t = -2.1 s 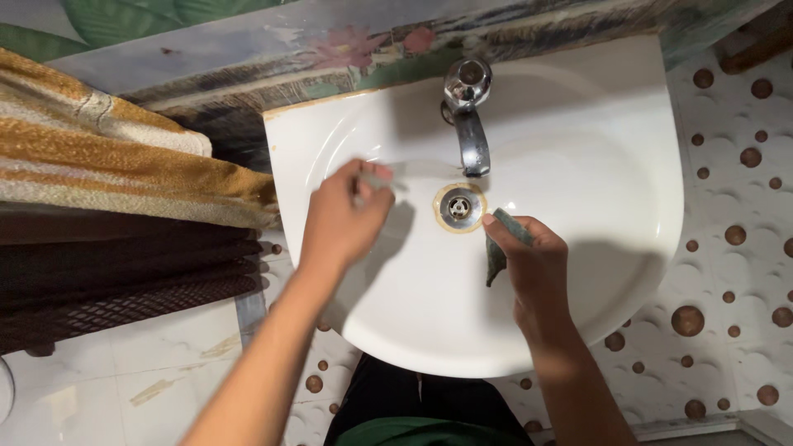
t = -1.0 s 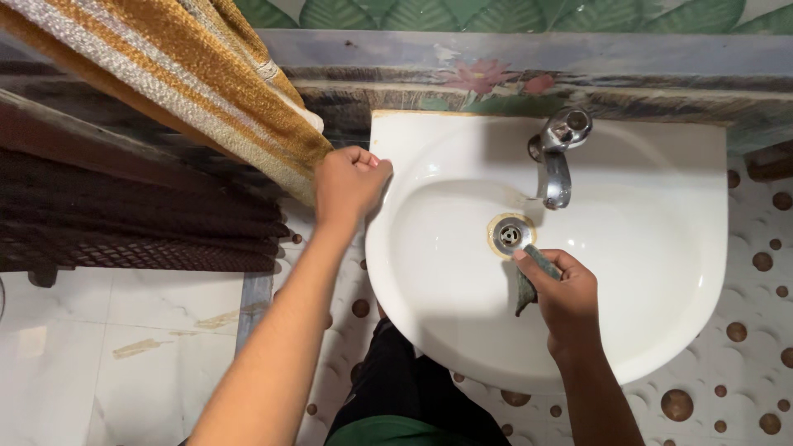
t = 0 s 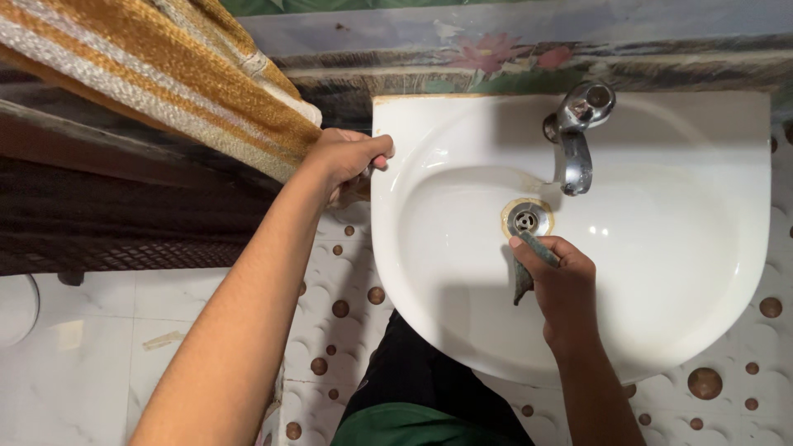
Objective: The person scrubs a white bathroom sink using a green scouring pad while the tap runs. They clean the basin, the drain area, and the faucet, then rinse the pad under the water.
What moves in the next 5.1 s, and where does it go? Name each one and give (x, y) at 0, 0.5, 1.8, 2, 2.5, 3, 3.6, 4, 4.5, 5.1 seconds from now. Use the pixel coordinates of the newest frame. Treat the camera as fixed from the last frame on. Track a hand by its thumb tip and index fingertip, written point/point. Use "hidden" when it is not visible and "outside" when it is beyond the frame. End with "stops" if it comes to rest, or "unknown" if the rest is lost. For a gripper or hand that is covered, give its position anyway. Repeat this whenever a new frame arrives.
green scouring pad: (528, 261) (522, 262) (504, 227) (497, 223) (485, 221) (471, 232) (475, 230) (471, 231) (474, 229) (466, 227)
left hand: (387, 153)/(380, 164) (389, 148)/(380, 156) (400, 130)/(395, 150) (402, 131)/(396, 152) (395, 130)/(391, 149) (395, 128)/(392, 146) (393, 126)/(389, 145) (410, 116)/(408, 141) (415, 111)/(407, 140) (434, 117)/(425, 148)
right hand: (516, 244)/(520, 255) (511, 245)/(515, 258) (487, 209)/(495, 219) (482, 201)/(489, 212) (468, 199)/(477, 212) (455, 214)/(466, 228) (460, 214)/(470, 226) (455, 215)/(466, 227) (458, 213)/(467, 225) (450, 215)/(462, 225)

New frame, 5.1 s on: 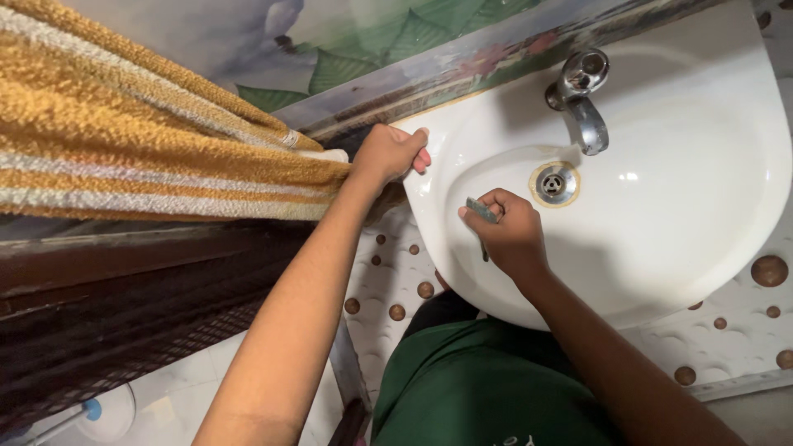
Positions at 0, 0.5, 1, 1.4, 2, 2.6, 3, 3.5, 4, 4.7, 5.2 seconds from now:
green scouring pad: (481, 219) (485, 219) (492, 219) (491, 217) (495, 222) (501, 239) (522, 241) (459, 203) (448, 204) (466, 201) (440, 204)
left hand: (426, 132)/(426, 160) (426, 130)/(416, 159) (385, 175)/(371, 169) (381, 154)/(383, 160) (415, 197)/(410, 206) (401, 160)/(398, 152) (384, 167)/(373, 170) (382, 171)/(379, 182) (380, 170)/(379, 182) (388, 173)/(382, 181) (389, 171)/(384, 177)
right hand: (463, 213)/(477, 219) (467, 210)/(480, 217) (476, 210)/(490, 216) (475, 206)/(488, 216) (480, 210)/(490, 219) (491, 224)/(497, 231) (507, 225)/(512, 236) (446, 198)/(449, 191) (446, 207)/(443, 197) (459, 187)/(462, 191) (441, 203)/(440, 200)

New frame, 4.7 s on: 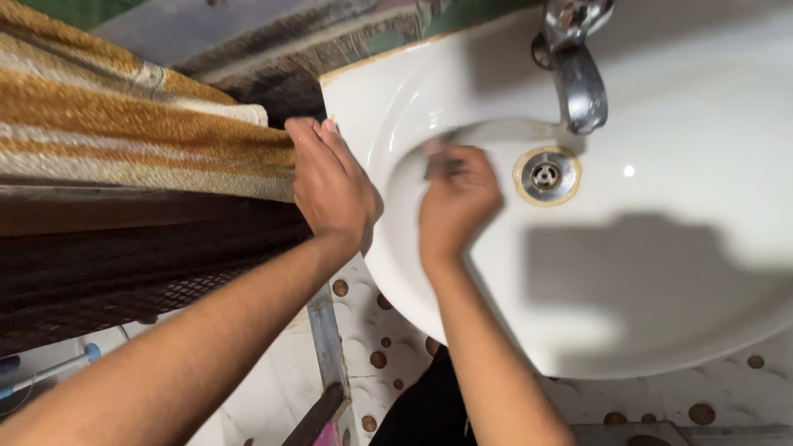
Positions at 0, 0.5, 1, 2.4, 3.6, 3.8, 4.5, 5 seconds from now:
green scouring pad: (441, 165) (409, 162) (423, 162) (425, 185) (419, 187) (426, 176) (440, 200) (664, 202)
left hand: (329, 123)/(325, 134) (330, 120)/(326, 129) (333, 117)/(328, 128) (339, 114)/(332, 123) (333, 112)/(330, 125) (331, 111)/(329, 124) (326, 101)/(325, 111) (328, 106)/(328, 112)
right hand: (432, 145)/(436, 151) (409, 167)/(406, 163) (418, 170)/(411, 162) (417, 189)/(417, 186) (401, 195)/(407, 185) (407, 185)/(412, 171) (454, 203)/(454, 176) (676, 225)/(652, 205)

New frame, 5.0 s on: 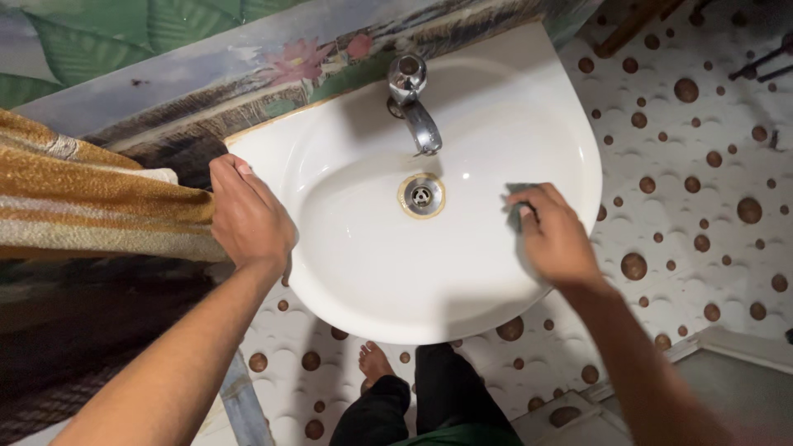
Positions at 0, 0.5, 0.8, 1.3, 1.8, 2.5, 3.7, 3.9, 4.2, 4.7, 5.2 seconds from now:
green scouring pad: (520, 204) (543, 141) (546, 154) (564, 161) (504, 210) (489, 250) stops
left hand: (245, 164)/(245, 170) (245, 174)/(243, 179) (245, 177)/(243, 182) (247, 184)/(241, 188) (235, 197)/(235, 200) (237, 195)/(239, 202) (240, 192)/(251, 216) stops
right hand: (527, 214)/(509, 205) (551, 162)/(537, 134) (543, 171)/(536, 147) (552, 167)/(558, 155) (485, 228)/(485, 218) (526, 186)/(531, 189) (501, 174)/(489, 156) (504, 175)/(492, 156) (501, 171)/(497, 163) (500, 174)/(493, 163) (474, 169)/(489, 171)

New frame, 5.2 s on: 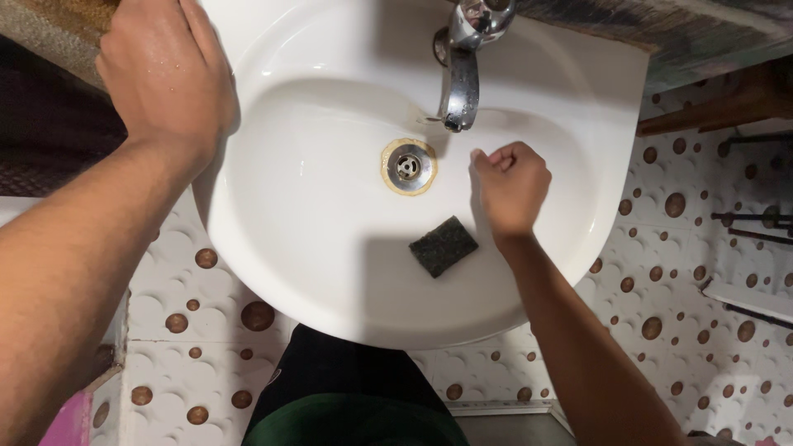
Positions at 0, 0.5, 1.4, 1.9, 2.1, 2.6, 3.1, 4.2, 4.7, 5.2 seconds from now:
green scouring pad: (444, 247) (444, 247) (444, 247) (444, 247) (444, 247) (444, 247) (441, 249) (504, 160) (452, 150) (471, 142)
left hand: outside/(185, 33) outside/(187, 41) (194, 11)/(193, 52) (186, 0)/(185, 47) outside/(185, 46) (187, 2)/(188, 49) outside/(187, 46) (201, 30)/(205, 60) (200, 56)/(204, 52) unknown
right hand: (477, 156)/(490, 168) (477, 140)/(487, 152) (473, 138)/(483, 148) (482, 149)/(493, 159) (477, 143)/(489, 155) (482, 142)/(492, 150) (442, 237)/(445, 225) (483, 194)/(490, 161) (460, 186)/(459, 157) (464, 186)/(470, 148)

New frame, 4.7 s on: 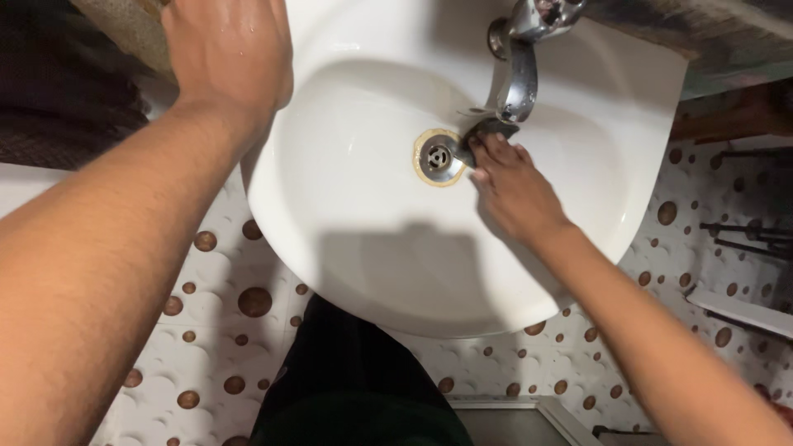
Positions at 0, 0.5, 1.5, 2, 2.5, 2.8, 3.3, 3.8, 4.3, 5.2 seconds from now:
green scouring pad: (486, 141) (507, 134) (552, 167) (531, 176) (521, 196) (511, 210) (634, 108) (600, 120) (597, 132) (563, 115)
right hand: (489, 179)/(489, 149) (494, 179)/(502, 141) (528, 198)/(534, 165) (518, 194)/(526, 183) (505, 219)/(519, 196) (513, 224)/(503, 215) (620, 146)/(630, 124) (579, 134)/(595, 114) (587, 150)/(587, 129) (566, 142)/(560, 121)

